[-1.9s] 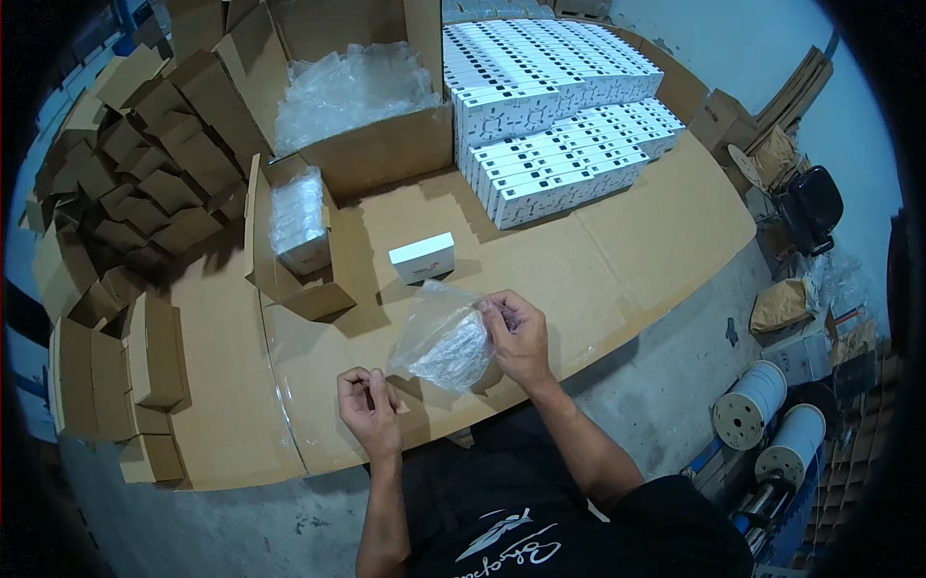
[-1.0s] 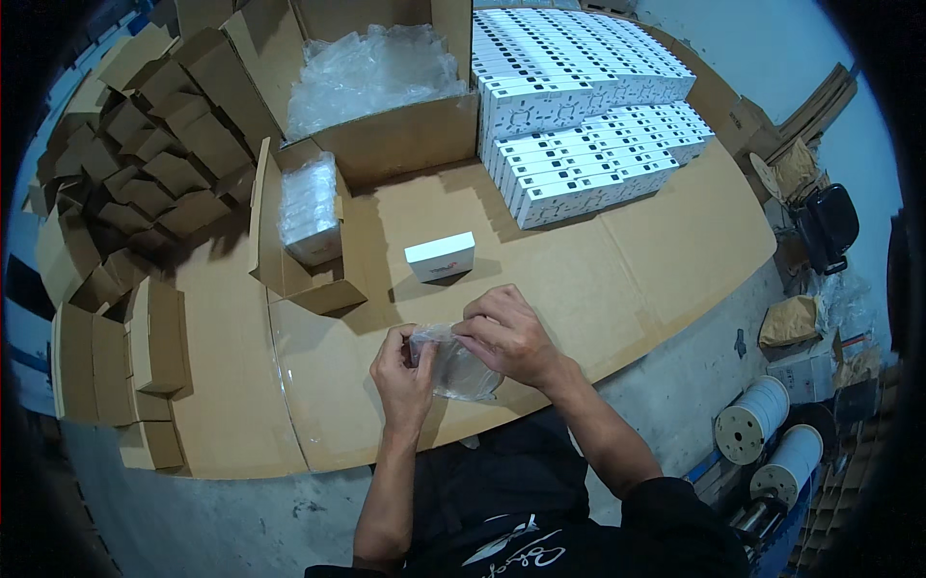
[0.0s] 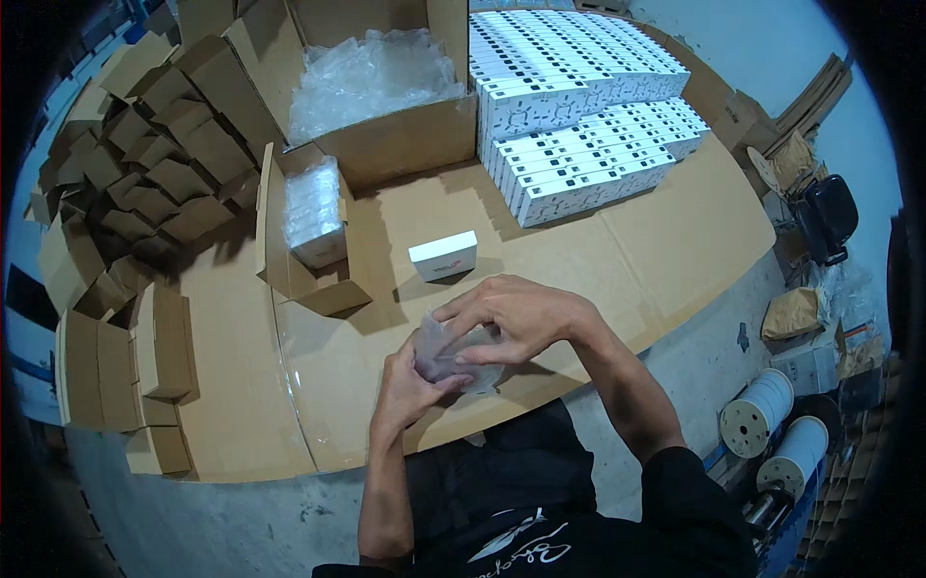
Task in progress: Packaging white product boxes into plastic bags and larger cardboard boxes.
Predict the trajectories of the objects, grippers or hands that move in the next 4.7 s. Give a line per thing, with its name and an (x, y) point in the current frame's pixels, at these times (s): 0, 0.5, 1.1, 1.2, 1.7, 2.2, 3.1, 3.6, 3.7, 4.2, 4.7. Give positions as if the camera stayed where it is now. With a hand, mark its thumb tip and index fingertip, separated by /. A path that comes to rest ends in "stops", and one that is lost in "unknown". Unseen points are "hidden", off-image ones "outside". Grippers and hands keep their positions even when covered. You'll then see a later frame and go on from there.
clear plastic bag: (457, 357) (445, 332) (446, 329) (446, 329) (444, 331) (446, 329) (449, 325) (453, 319) (451, 317) (445, 291) (449, 323)
white product box with red logo: (444, 256) (444, 256) (462, 220) (458, 224) (453, 260) (453, 281) (441, 301) (453, 319) (452, 321) (452, 297) (456, 323)
left hand: (470, 377)/(442, 334) (462, 365)/(432, 331) (462, 362)/(429, 326) (462, 363)/(429, 326) (461, 361)/(427, 326) (459, 359)/(427, 331) (418, 310)/(423, 304) (408, 297)/(417, 283) (403, 295)/(414, 278) (422, 294)/(411, 268) (438, 324)/(437, 319)
right hand: (468, 351)/(447, 336) (495, 250)/(473, 218) (494, 237)/(505, 211) (492, 242)/(503, 221) (491, 262)/(498, 245) (485, 269)/(488, 252) (471, 309)/(467, 289) (474, 285)/(461, 278) (478, 281)/(461, 276) (480, 280)/(472, 254) (483, 316)/(479, 315)

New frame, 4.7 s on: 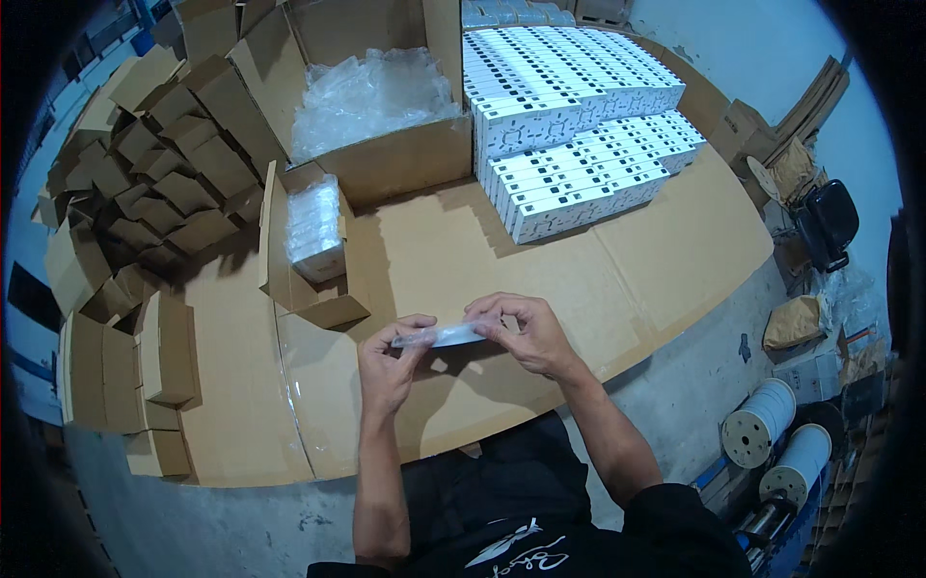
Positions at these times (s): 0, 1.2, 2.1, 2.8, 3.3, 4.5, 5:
clear plastic bag: (446, 337) (452, 320) (329, 231) (318, 268) stops
white product box with red logo: (451, 337) (452, 320) (329, 233) (318, 269) stops
white product box with red logo: hidden hidden hidden hidden hidden (695, 157) (694, 192)
left hand: (435, 337)/(434, 332) (451, 323)/(441, 309) (441, 362)/(427, 335) (442, 364)/(426, 337) (431, 366)/(420, 340) (411, 357)/(402, 341) (412, 359)/(402, 341)
right hand: (479, 330)/(475, 329) (479, 317)/(471, 301) (375, 226)/(363, 212) (344, 253)/(336, 240) (354, 267)/(342, 237) (683, 177)/(685, 152) (702, 201)/(702, 188)

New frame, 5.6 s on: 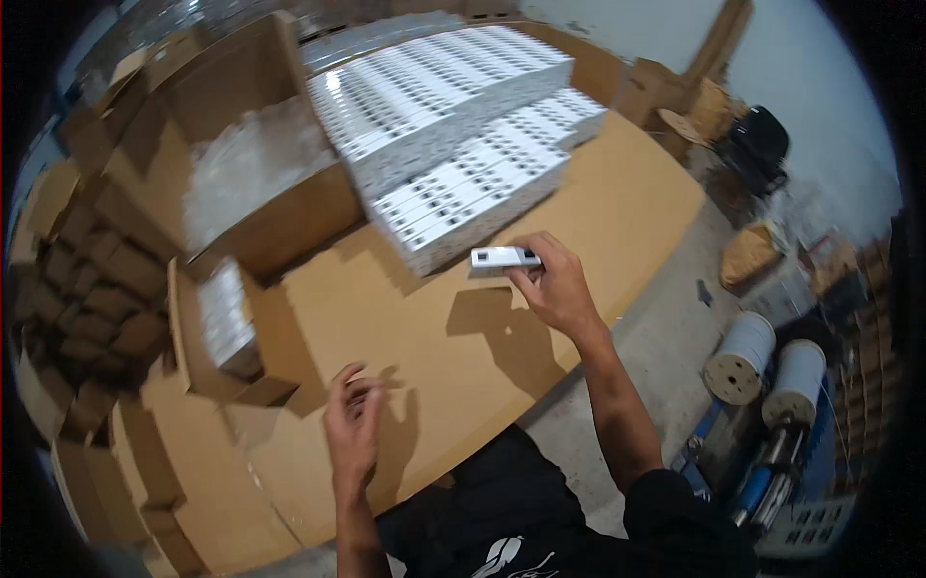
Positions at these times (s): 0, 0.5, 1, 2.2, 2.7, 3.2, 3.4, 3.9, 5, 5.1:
white product box with red logo: (503, 260) (351, 325) (355, 319) (348, 323) stops
clear plastic bag: hidden hidden hidden (237, 147) (221, 103) (286, 291) (363, 388) (394, 408) (393, 413) (391, 415)
left hand: (372, 390)/(364, 368) (347, 335)/(327, 312) (351, 338)/(332, 314) (222, 146)/(217, 136) (203, 109)/(200, 108) (254, 308)/(255, 303) (333, 392)/(330, 385) (362, 407)/(359, 411) (359, 392)/(340, 392) (349, 391)/(333, 392)
right hand: (513, 270)/(515, 249) (386, 336)/(378, 317) (391, 318)/(392, 295) (415, 335)/(403, 308) (413, 335)/(402, 307) (437, 319)/(423, 303) (425, 349)/(412, 340) (405, 366)/(407, 364) (399, 384)/(395, 373) (397, 392)/(396, 393)

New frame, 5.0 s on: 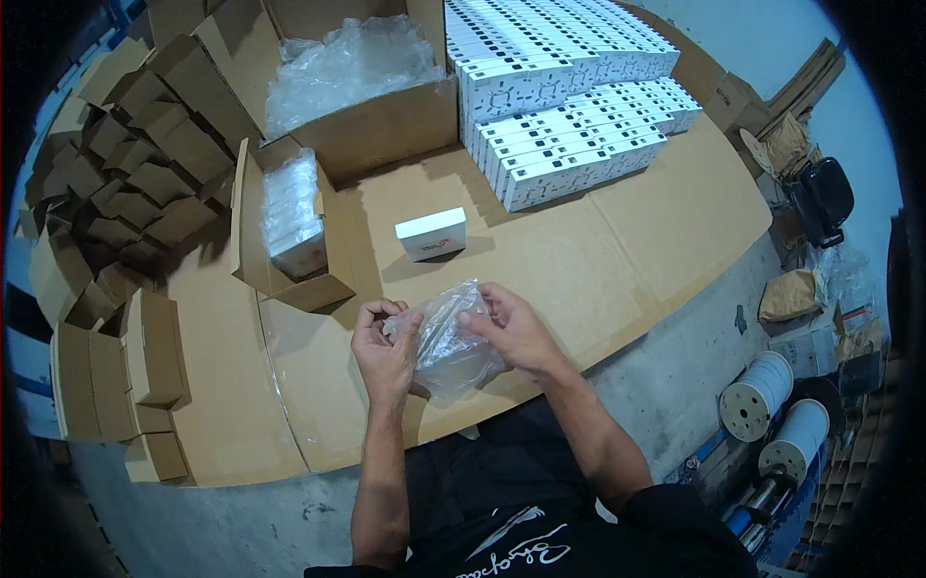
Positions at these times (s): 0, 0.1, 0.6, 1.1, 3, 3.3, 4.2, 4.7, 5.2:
white product box with red logo: (431, 234) (431, 234) (431, 234) (431, 234) (431, 234) (431, 234) (432, 238) (449, 207) (441, 245)
clear plastic bag: (450, 342) (445, 345) (459, 327) (441, 327) (459, 335) (456, 337) (433, 310) stops
left hand: (418, 314)/(397, 310) (408, 311)/(391, 308) (404, 310)/(413, 319) (397, 301)/(414, 316) (457, 346)/(435, 329) (460, 351)/(433, 328) (451, 342)/(424, 316) (449, 340)/(421, 313) (446, 338)/(417, 311)
right hand: (465, 313)/(462, 301) (458, 322)/(456, 323) (482, 293)/(469, 300) (486, 318)/(471, 291) (459, 321)/(453, 286) (449, 321)/(442, 313) (468, 242)/(453, 214) (489, 219)/(497, 211) (484, 238)/(493, 226)

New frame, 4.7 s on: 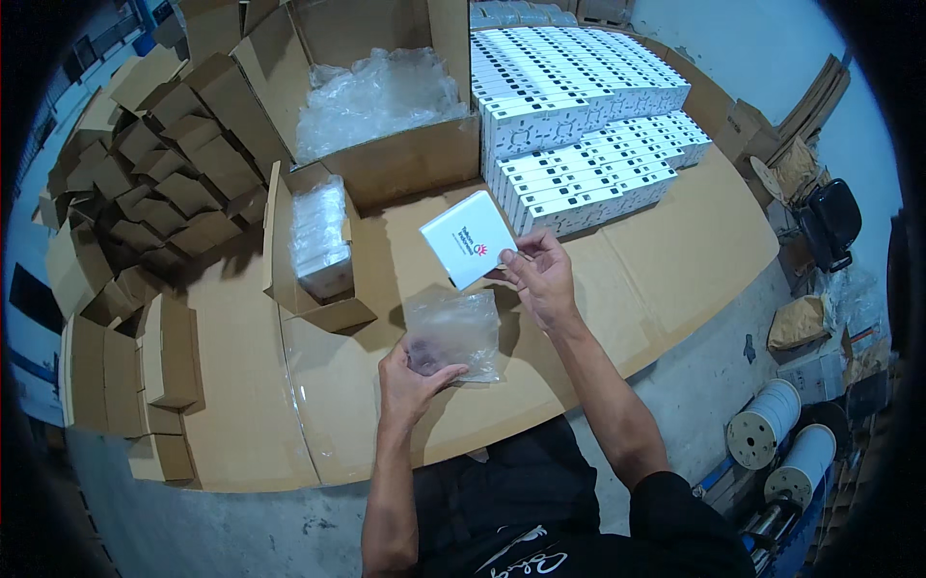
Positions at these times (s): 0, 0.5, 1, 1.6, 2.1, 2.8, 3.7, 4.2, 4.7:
white product box with red logo: (469, 240) (461, 275) (466, 278) (460, 293) (454, 304) (437, 292) (441, 308) (459, 301) (452, 306)
clear plastic bag: (453, 335) (455, 339) (456, 338) (455, 339) (460, 360) (454, 332) (449, 319) (459, 307) (448, 300)
left hand: (464, 366)/(439, 339) (462, 364)/(435, 337) (463, 361)/(437, 346) (461, 360)/(433, 350) (441, 337)/(433, 324) (428, 299)/(415, 285) (381, 286)/(384, 258) (417, 295)/(420, 279) (394, 281)/(409, 265)
right hand: (506, 253)/(515, 245) (501, 270)/(510, 259) (506, 269)/(511, 255) (489, 275)/(496, 261) (476, 276)/(484, 269) (466, 293)/(454, 297) (468, 280)/(451, 254) (489, 266)/(461, 243) (481, 279)/(465, 274)

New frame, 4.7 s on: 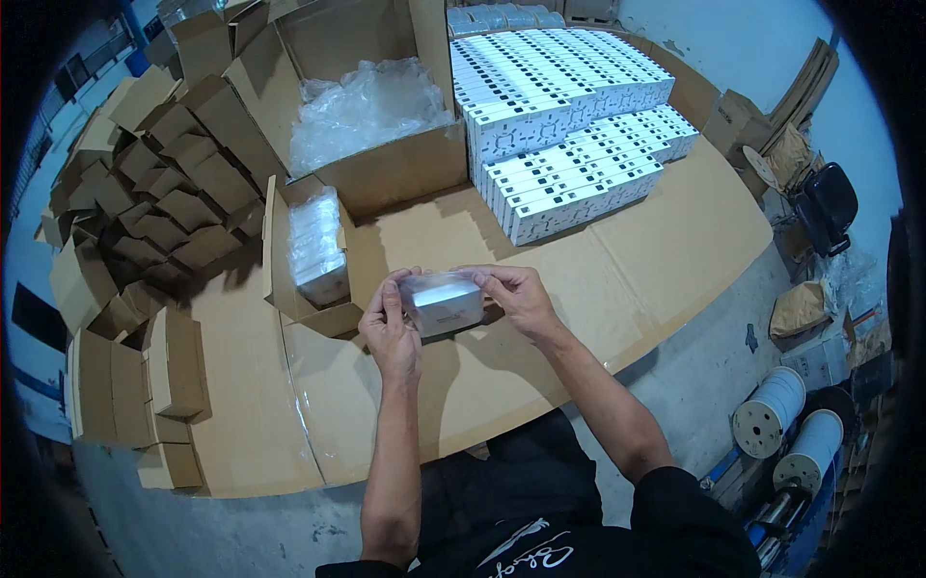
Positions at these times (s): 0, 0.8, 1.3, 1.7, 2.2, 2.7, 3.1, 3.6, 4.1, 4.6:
white product box with red logo: (447, 306) (452, 315) (452, 321) (454, 284) (350, 234) (319, 270) (318, 282) (326, 297) (319, 293) (319, 293)
clear plastic bag: (443, 301) (448, 308) (452, 320) (453, 283) (349, 231) (318, 269) (318, 281) (326, 296) (320, 291) (320, 291)
left hand: (389, 285)/(404, 269) (423, 293)/(415, 288) (441, 310)/(440, 301) (449, 345)/(417, 310) (454, 374)/(436, 345) (452, 373)/(437, 344) (453, 373)/(436, 345) (451, 372)/(435, 346) (434, 371)/(429, 347) (427, 357)/(419, 340)
right hand: (473, 279)/(458, 276) (474, 286)/(468, 274) (478, 320)/(473, 301) (485, 285)/(480, 269) (395, 236)/(386, 222) (362, 257)/(346, 241) (351, 270)/(339, 256) (343, 286)/(342, 272) (534, 215)/(531, 172) (673, 166)/(667, 143)

